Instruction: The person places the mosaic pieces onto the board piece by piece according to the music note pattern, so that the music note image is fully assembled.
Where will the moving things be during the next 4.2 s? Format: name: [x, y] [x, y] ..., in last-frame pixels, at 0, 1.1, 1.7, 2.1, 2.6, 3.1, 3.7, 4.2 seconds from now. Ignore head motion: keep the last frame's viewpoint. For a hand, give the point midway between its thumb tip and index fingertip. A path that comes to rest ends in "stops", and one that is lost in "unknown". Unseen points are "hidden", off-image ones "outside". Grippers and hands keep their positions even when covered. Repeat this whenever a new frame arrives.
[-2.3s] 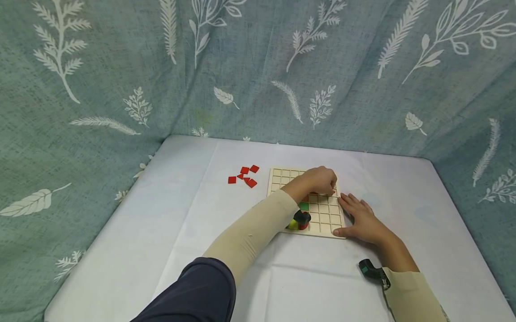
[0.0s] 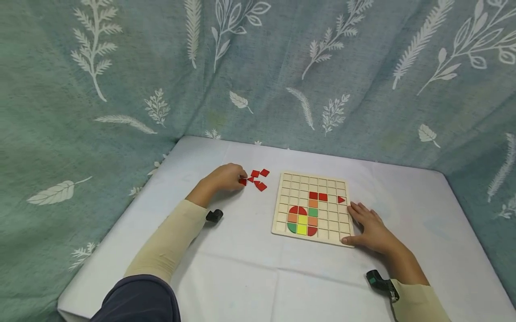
red square tile: [243, 182] [280, 182] [309, 187] [323, 189] [335, 194] stops
left hand: [235, 182] [268, 184] [298, 188] [311, 191] [323, 197] stops

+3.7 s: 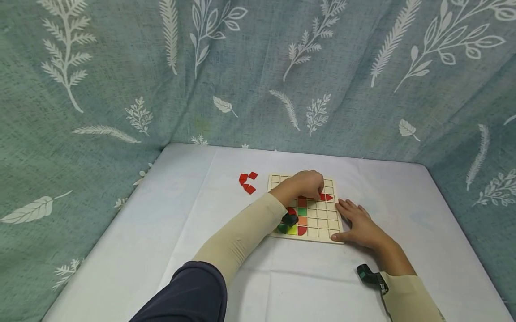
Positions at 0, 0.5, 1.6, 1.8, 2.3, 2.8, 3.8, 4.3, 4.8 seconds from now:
red square tile: [250, 190] [250, 190] [250, 190] [250, 190] [250, 190] [254, 190] [262, 183] [280, 182] [294, 184]
left hand: [309, 197] [308, 197] [267, 182] [257, 180] [242, 188] [244, 191] [254, 186] [272, 186] [285, 186]

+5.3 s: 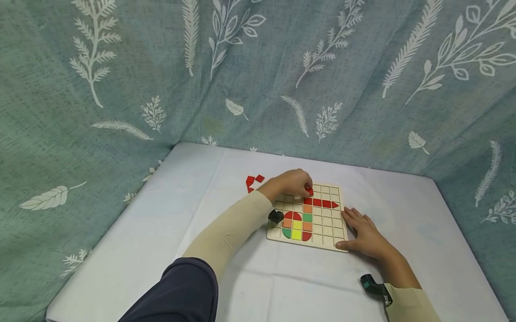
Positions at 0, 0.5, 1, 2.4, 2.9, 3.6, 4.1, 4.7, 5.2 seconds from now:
red square tile: [250, 179] [250, 179] [250, 179] [250, 179] [250, 179] [251, 179] [248, 179] [256, 175] [279, 181]
left hand: [300, 193] [299, 192] [301, 191] [271, 178] [253, 176] [243, 180] [239, 181] [247, 179] [271, 183]

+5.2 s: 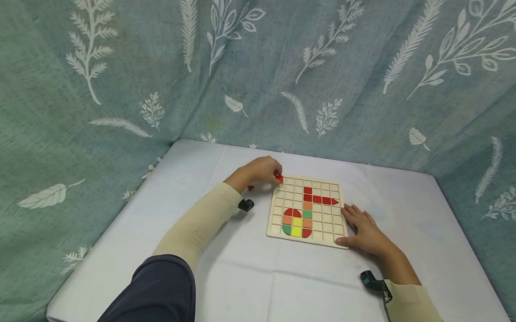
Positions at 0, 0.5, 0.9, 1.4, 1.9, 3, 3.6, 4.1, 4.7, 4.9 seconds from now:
red square tile: [279, 178] [299, 183] [309, 186] [319, 191] stops
left hand: [270, 180] [290, 186] [299, 188] [309, 190] [309, 188] [308, 190] [299, 186] [273, 185] [245, 187] [241, 188]

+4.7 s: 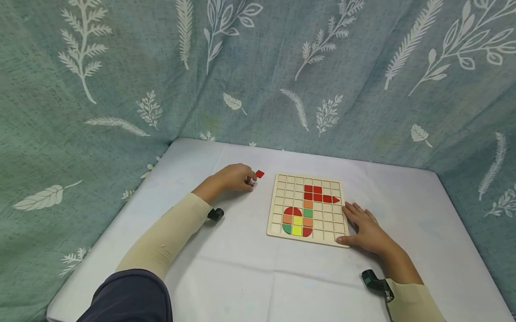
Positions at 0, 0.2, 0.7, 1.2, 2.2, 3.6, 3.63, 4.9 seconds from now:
red triangle tile: [250, 186] [250, 186] [250, 186] [250, 188] [276, 184] [327, 189] stops
left hand: [245, 186] [241, 187] [240, 188] [238, 190] [266, 185] [315, 191] stops

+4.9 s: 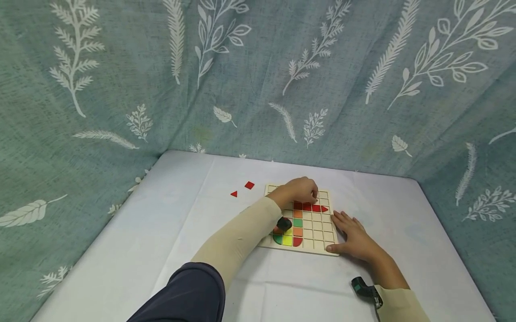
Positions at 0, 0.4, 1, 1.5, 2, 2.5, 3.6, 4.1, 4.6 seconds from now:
red square tile: [249, 185] [249, 185] [249, 185] [249, 185] [249, 185] [249, 185] [260, 180] [281, 182] [293, 187]
left hand: [305, 201] [305, 201] [305, 200] [289, 195] [265, 187] [247, 183] [250, 183] [271, 184] [284, 189]

